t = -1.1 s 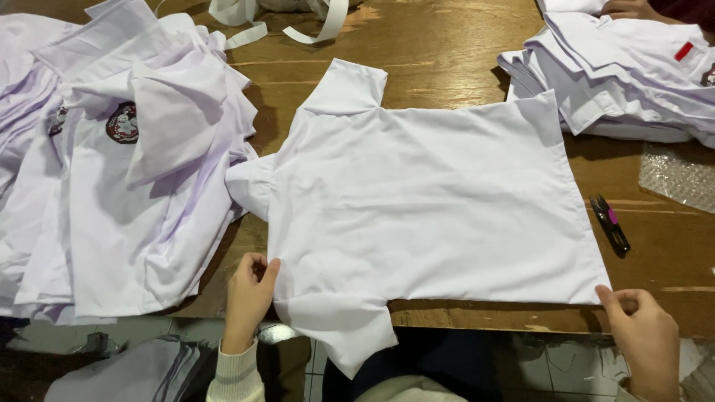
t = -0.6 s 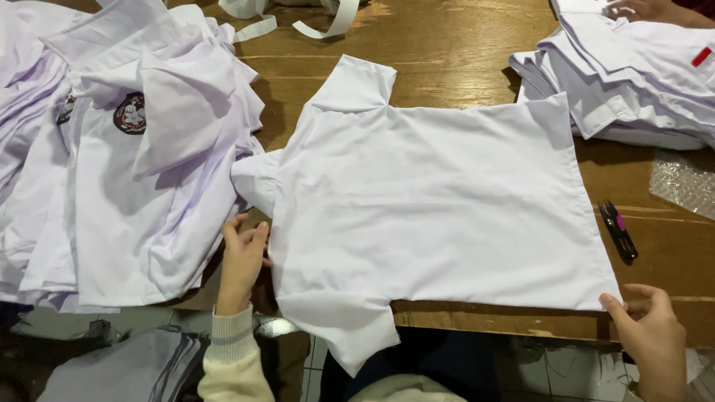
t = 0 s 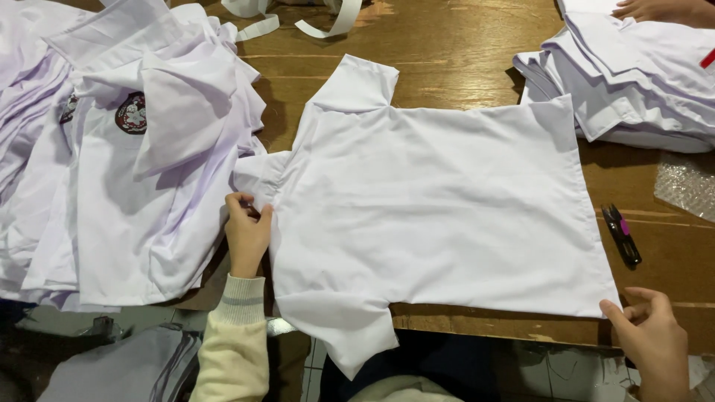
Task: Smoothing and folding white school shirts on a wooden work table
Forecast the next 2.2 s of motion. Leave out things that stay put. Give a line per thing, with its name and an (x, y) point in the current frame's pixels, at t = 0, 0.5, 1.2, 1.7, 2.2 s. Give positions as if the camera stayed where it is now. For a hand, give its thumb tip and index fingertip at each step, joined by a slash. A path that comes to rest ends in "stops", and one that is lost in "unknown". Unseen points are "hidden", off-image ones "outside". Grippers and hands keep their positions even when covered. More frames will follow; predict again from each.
left hand: (268, 207)/(247, 201) (296, 175)/(288, 151) (280, 134)/(274, 145) (298, 130)/(284, 139) (294, 132)/(279, 131)
right hand: (606, 302)/(631, 296) (534, 230)/(551, 196) (530, 218)/(545, 186) (516, 174)/(526, 152) (517, 174)/(525, 155)

